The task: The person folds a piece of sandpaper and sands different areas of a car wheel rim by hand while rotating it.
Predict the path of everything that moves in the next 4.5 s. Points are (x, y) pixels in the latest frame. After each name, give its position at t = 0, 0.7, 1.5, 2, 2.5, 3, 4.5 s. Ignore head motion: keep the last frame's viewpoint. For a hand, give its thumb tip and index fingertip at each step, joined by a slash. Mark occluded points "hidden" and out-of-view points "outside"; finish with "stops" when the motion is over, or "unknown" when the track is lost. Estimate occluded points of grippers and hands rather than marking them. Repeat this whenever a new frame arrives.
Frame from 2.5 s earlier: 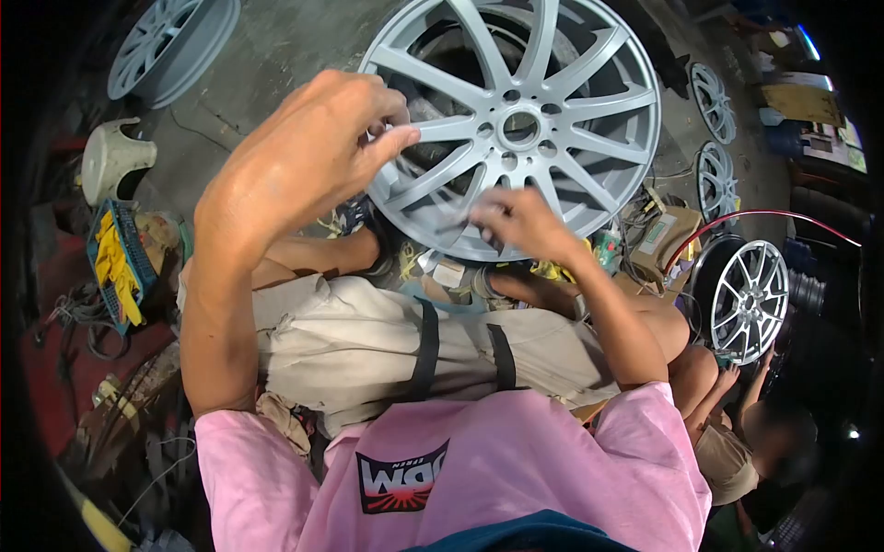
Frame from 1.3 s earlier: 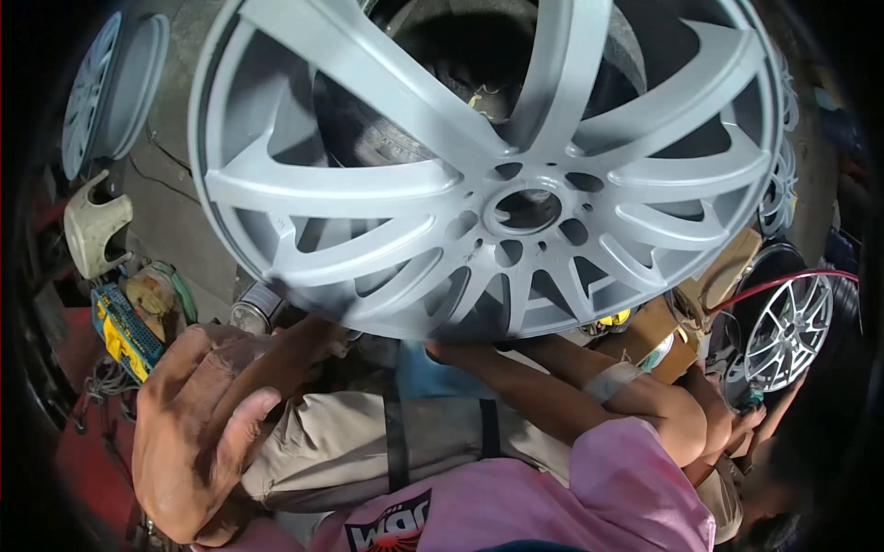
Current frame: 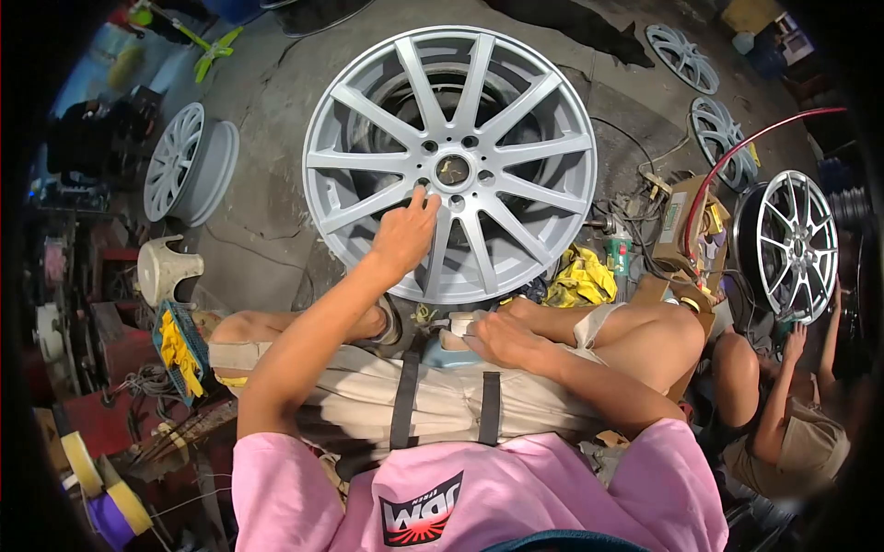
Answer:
grey multi-spoke wheel rim: (452, 168) (452, 168) (447, 170) (452, 166) (503, 141) (486, 139) (485, 151)
small piece of sandpaper: (463, 326) (488, 179) (545, 249) (583, 222) (584, 248) (547, 230) (388, 231)
left hand: (435, 223)/(429, 208) (419, 225)/(419, 214) (384, 99)/(394, 103) (319, 147)/(312, 161) (400, 51)/(381, 74) (392, 56)/(379, 92) (372, 75)/(362, 92)
right hand: (470, 341)/(482, 340) (490, 199)/(493, 192) (541, 252)/(545, 245) (570, 225)/(578, 227) (574, 249)/(577, 254) (541, 227)/(546, 217) (384, 229)/(387, 239)

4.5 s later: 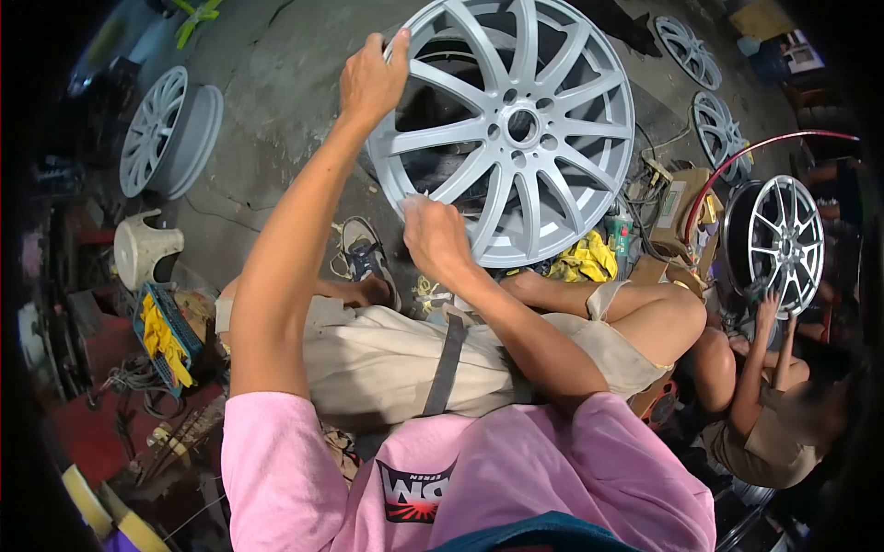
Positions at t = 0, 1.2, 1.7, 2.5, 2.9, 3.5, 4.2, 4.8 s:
small piece of sandpaper: (412, 204) (399, 173) (424, 186) (410, 170) (405, 199) (401, 203) (405, 175) (411, 197)
right hand: (408, 202)/(409, 213) (401, 193)/(405, 205) (419, 195)/(420, 197) (415, 185)/(398, 179) (415, 224)/(395, 184) (397, 205)/(397, 190) (388, 181)/(391, 176) (410, 220)/(407, 193)

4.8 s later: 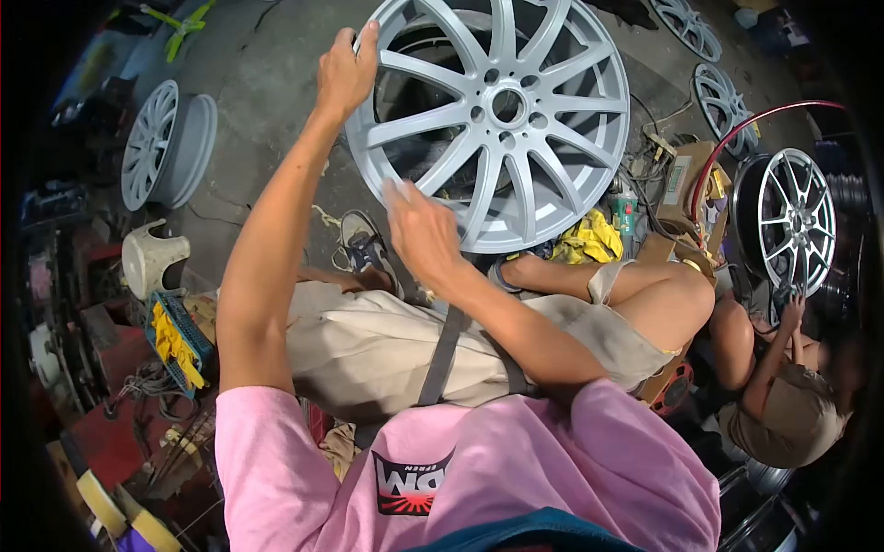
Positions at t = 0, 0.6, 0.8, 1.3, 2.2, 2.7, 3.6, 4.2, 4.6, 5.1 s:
small piece of sandpaper: (395, 188) (397, 189) (379, 161) (394, 186) (398, 190) (443, 208) (439, 144) (467, 126) (417, 199) (439, 196)
left hand: (376, 25)/(360, 48) (375, 21)/(359, 44) (375, 25)/(358, 47) (371, 29)/(358, 45) (377, 223)/(380, 197) (380, 138)/(379, 131) (311, 84)/(313, 86) (258, 123)/(262, 123) (405, 190)/(400, 188) (427, 186)/(430, 196)
right hand: (396, 211)/(391, 184) (391, 188)/(395, 197) (377, 162)/(378, 178) (402, 190)/(407, 194) (407, 206)/(415, 205) (442, 230)/(442, 217) (438, 144)/(446, 131) (461, 130)/(468, 121) (423, 190)/(428, 181) (438, 219)/(440, 175)

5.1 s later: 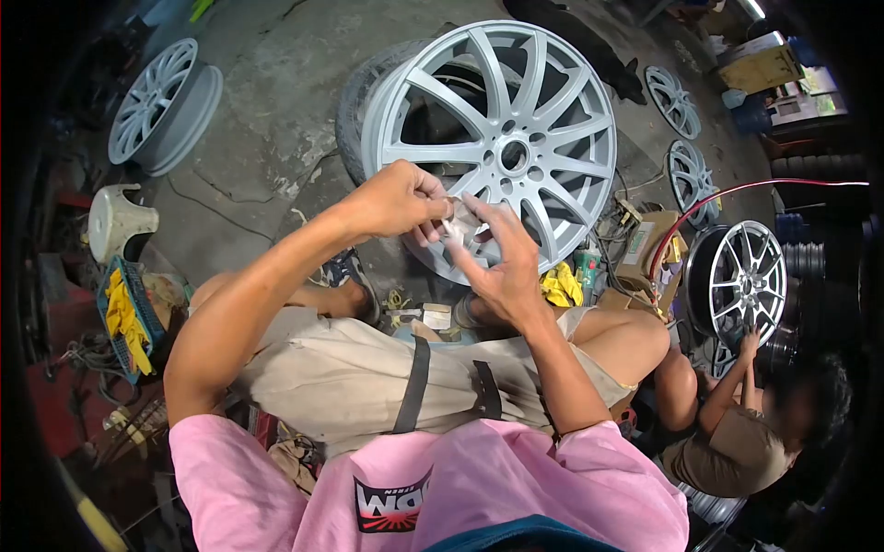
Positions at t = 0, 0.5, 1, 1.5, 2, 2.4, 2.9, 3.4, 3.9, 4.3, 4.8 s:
small piece of sandpaper: (460, 221) (463, 149) (413, 156) (463, 150) (488, 142) (484, 138) (478, 136) (461, 117) (470, 122) (478, 128) (568, 165)
left hand: (451, 210)/(448, 220) (349, 123)/(329, 129) (339, 137)/(322, 137) (353, 155)/(340, 154) (356, 150)/(341, 149) (354, 150)/(343, 148) (354, 152)/(342, 151) (355, 148)/(341, 148) (347, 145)/(336, 141) (336, 144)/(325, 141) (327, 155)/(317, 151)
right hand: (455, 242)/(467, 203) (476, 159)/(465, 143) (426, 159)/(420, 147) (474, 158)/(464, 144) (487, 145)/(492, 137) (485, 140)/(485, 130) (473, 139)/(478, 131) (457, 122)/(464, 115) (462, 127)/(476, 119) (470, 134)/(487, 129) (546, 162)/(561, 171)

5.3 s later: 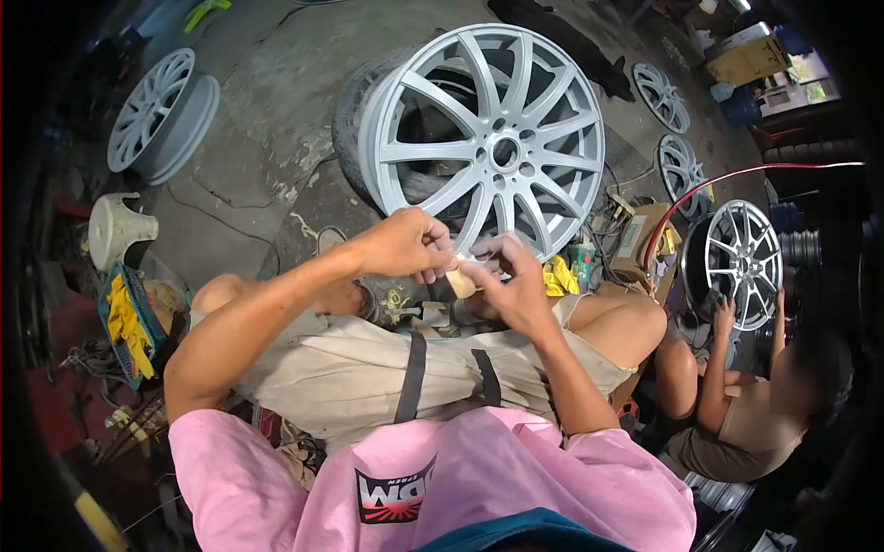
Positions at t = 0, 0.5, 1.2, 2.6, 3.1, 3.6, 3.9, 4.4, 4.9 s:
small piece of sandpaper: (463, 279) (463, 258) (482, 262) (479, 232) (452, 244) (473, 194) (477, 195) (443, 252) (423, 237)
left hand: (455, 262)/(447, 266) (457, 238)/(454, 245) (481, 255)/(473, 257) (440, 139)/(433, 112) (433, 213)/(422, 158) (423, 192)/(416, 154) (436, 179)/(414, 146) (389, 147)/(378, 109) (404, 145)/(393, 115)
right hand: (464, 272)/(478, 251) (459, 280)/(472, 254) (499, 259)/(500, 243) (479, 239)/(479, 223) (462, 268)/(452, 246) (473, 210)/(477, 207) (485, 210)/(478, 194) (437, 262)/(440, 257) (422, 241)/(420, 235)

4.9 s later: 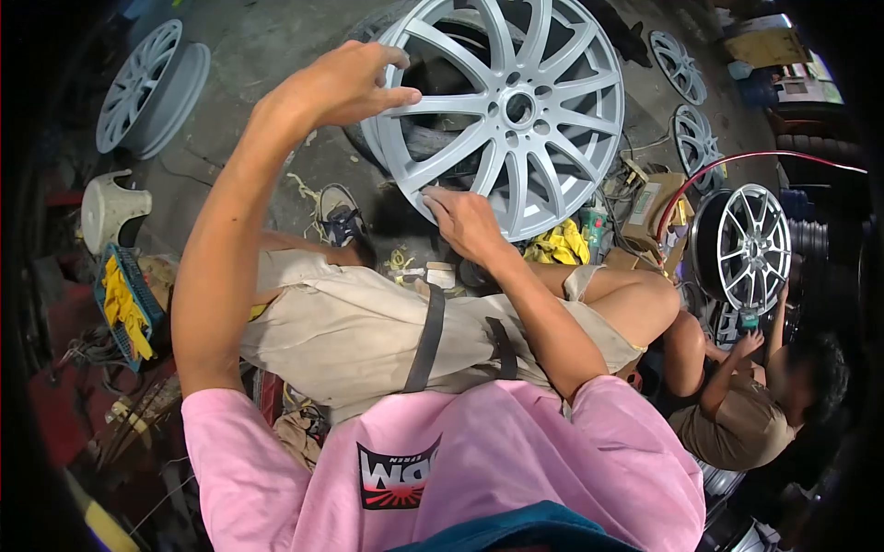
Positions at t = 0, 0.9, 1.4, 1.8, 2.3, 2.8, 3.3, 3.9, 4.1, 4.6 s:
small piece of sandpaper: (430, 196) (435, 197) (461, 218) (424, 201) (451, 224) (443, 196) (491, 159) (440, 210) (471, 194) (470, 207)
left hand: (411, 95)/(397, 64) (415, 96)/(396, 78) (415, 89)/(395, 74) (441, 76)/(420, 61) (439, 76)/(425, 61) (442, 135)/(433, 102) (418, 149)/(436, 92) (451, 146)/(459, 95) (465, 157)/(471, 90) (460, 150)/(493, 100)
right hand: (429, 201)/(426, 194) (439, 214)/(437, 210) (461, 230)/(449, 223) (438, 232)/(419, 195) (456, 249)/(448, 221) (453, 172)/(443, 177) (489, 150)/(477, 154) (434, 201)/(423, 210) (472, 218)/(465, 207) (484, 212)/(482, 206)

